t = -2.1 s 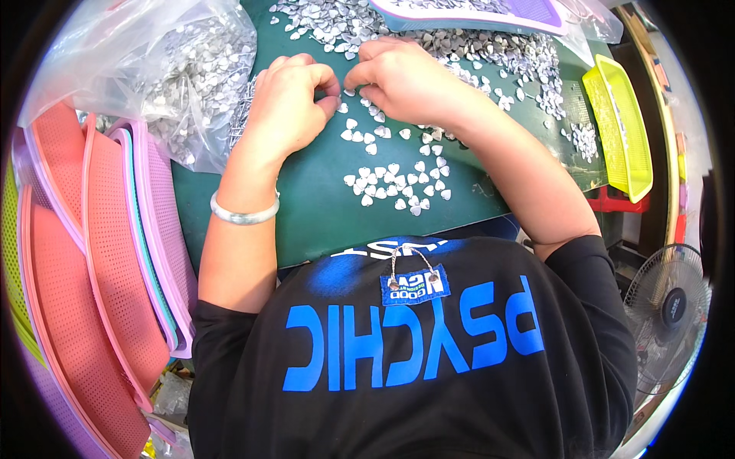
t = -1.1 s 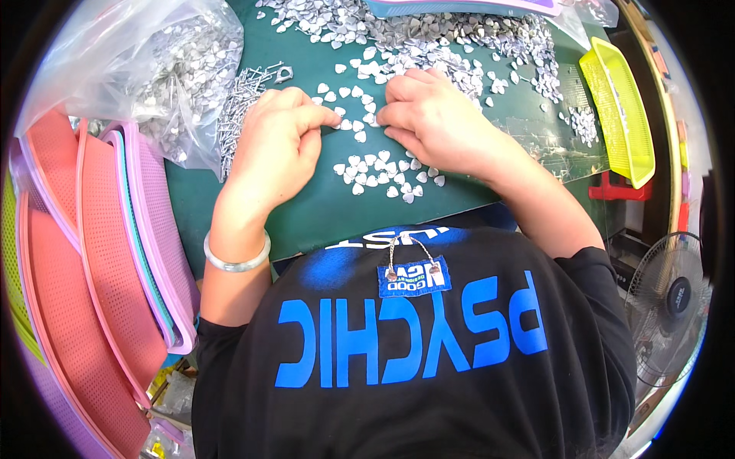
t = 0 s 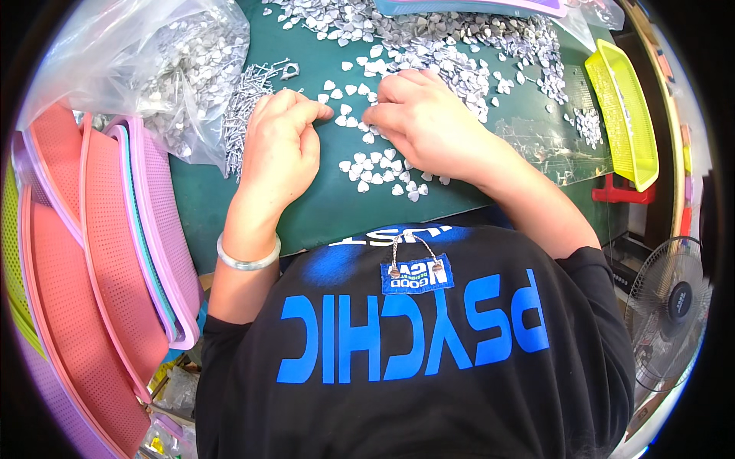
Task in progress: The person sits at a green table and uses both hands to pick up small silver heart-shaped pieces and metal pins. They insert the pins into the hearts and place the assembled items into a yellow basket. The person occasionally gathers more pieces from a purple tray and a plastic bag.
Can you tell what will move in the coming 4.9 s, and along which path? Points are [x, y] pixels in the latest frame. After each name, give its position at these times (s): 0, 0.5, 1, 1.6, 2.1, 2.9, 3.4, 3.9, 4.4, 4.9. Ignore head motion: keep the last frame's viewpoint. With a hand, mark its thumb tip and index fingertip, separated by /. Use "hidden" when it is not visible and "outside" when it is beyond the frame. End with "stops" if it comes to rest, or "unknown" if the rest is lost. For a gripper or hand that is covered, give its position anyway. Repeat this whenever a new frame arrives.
left hand: [303, 125]/[327, 115] [304, 131]/[331, 119] [297, 120]/[328, 90] [314, 130]/[346, 103] [343, 147]/[381, 124] [377, 151]/[411, 140] [390, 140]/[422, 126] [384, 148]/[413, 139] [385, 150]/[414, 145] [402, 125]/[423, 117]
right hand: [386, 126]/[375, 119] [391, 129]/[370, 125] [410, 104]/[377, 93] [409, 97]/[376, 90] [473, 136]/[448, 123] [459, 146]/[438, 125] [467, 149]/[449, 129] [466, 141]/[451, 123] [474, 138]/[460, 121] [456, 144]/[459, 131]

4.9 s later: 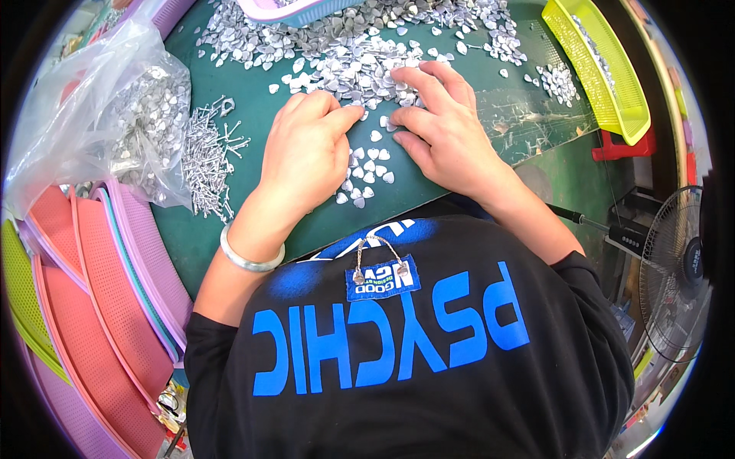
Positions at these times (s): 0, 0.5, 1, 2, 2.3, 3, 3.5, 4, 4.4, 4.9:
left hand: [338, 131]/[358, 118] [346, 125]/[354, 116] [356, 131]/[360, 123] [371, 123]/[373, 117] [375, 132]/[376, 125] [367, 154]/[394, 141] [376, 128]/[394, 118] [416, 124]/[415, 112] [405, 132]/[403, 125] [244, 88]/[239, 89]
right hand: [402, 136]/[400, 122] [399, 136]/[403, 125] [399, 145]/[401, 131] [417, 122]/[414, 110] [435, 132]/[429, 129] [445, 130]/[426, 119] [439, 126]/[418, 120] [433, 103]/[429, 94] [433, 119]/[431, 105] [428, 105]/[421, 91]

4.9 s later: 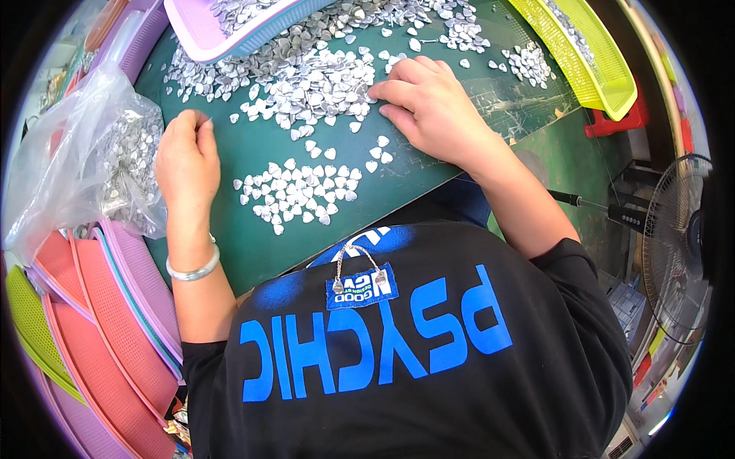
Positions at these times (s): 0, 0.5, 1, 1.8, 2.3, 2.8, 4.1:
left hand: [209, 120]/[205, 121] [294, 133]/[297, 123] [338, 145]/[352, 134] [353, 120]/[354, 109] [332, 134]/[334, 129] [325, 146]/[326, 133] [342, 158]/[341, 153]
right hand: [387, 109]/[378, 97] [382, 101]/[378, 92] [401, 92]/[394, 90] [378, 110]/[377, 106] [374, 114]/[379, 110] [376, 121]/[383, 115] [374, 118]/[359, 110]

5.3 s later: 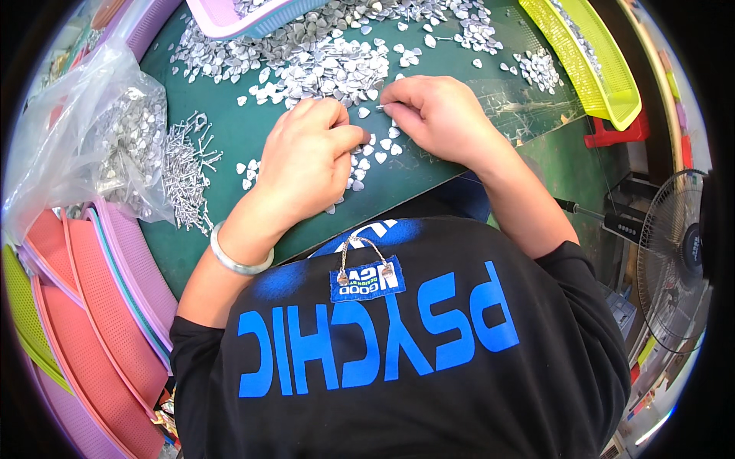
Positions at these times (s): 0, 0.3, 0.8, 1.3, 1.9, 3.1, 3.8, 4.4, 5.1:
left hand: [344, 144]/[362, 134] [358, 123]/[357, 116] [350, 126]/[351, 121] [342, 140]/[357, 130] [336, 126]/[348, 115] [342, 129]/[356, 115] [340, 133]/[343, 125] [341, 136]/[340, 134] [346, 134]/[345, 128]
right hand: [390, 109]/[389, 107] [402, 112]/[403, 113] [412, 109]/[400, 103] [395, 116]/[380, 106] [386, 108]/[378, 102] [406, 115]/[402, 107] [378, 125]/[382, 119] [386, 120]/[389, 121] [376, 121]/[377, 120]

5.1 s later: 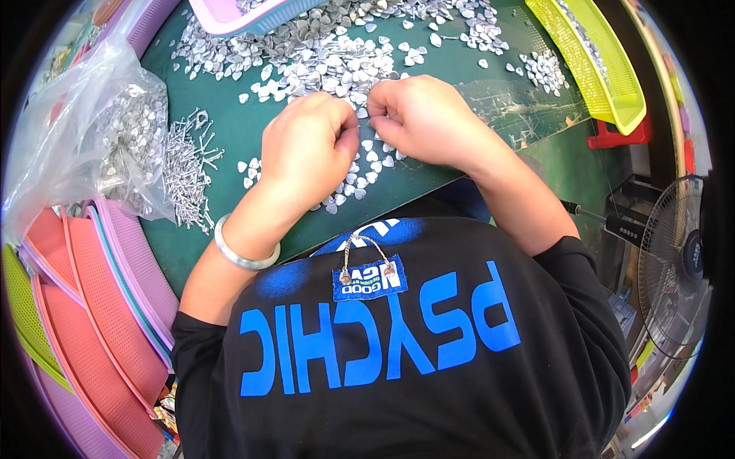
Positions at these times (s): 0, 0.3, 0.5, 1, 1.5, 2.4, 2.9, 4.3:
thin silver metal pin: [371, 99] [371, 99] [371, 99] [371, 99] [371, 99] [390, 79] [400, 70] hidden
left hand: [349, 132]/[349, 126] [350, 126]/[355, 116] [355, 122]/[355, 116] [361, 119]/[357, 116] [338, 119]/[342, 111] [369, 108]/[367, 100] [372, 107]/[367, 101] [191, 142]/[189, 133]
right hand: [381, 120]/[381, 118] [382, 121]/[381, 121] [398, 106]/[395, 104] [405, 120]/[394, 115] [389, 100]/[390, 94] [393, 87]/[396, 85] [421, 77]/[415, 74] [425, 62]/[415, 58]

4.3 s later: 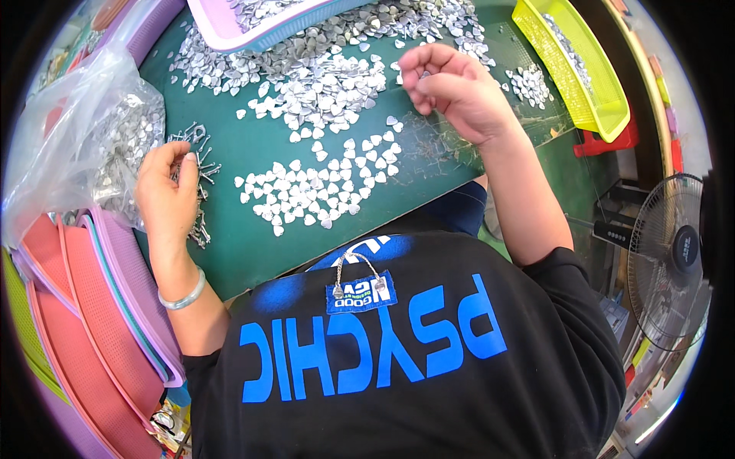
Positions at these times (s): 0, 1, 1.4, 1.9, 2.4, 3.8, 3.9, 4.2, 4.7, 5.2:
small bunch of silver hearts: [425, 78] hidden hidden hidden hidden hidden hidden [386, 90] hidden hidden
left hand: [188, 156]/[185, 147] [350, 122]/[348, 116] [348, 123]/[346, 117] [313, 133]/[316, 126] [319, 151]/[339, 140] [300, 145]/[312, 137] [299, 145]/[310, 136] [295, 148]/[306, 140] [310, 148]/[309, 143] [313, 139]/[313, 130]
right hand: [416, 80]/[407, 77] [381, 134]/[376, 129] [362, 112]/[357, 109] [363, 118]/[358, 112] [364, 130]/[357, 124] [365, 127]/[365, 123] [364, 127]/[366, 123] [389, 100]/[373, 90] [357, 139]/[358, 132] [351, 135]/[341, 130]

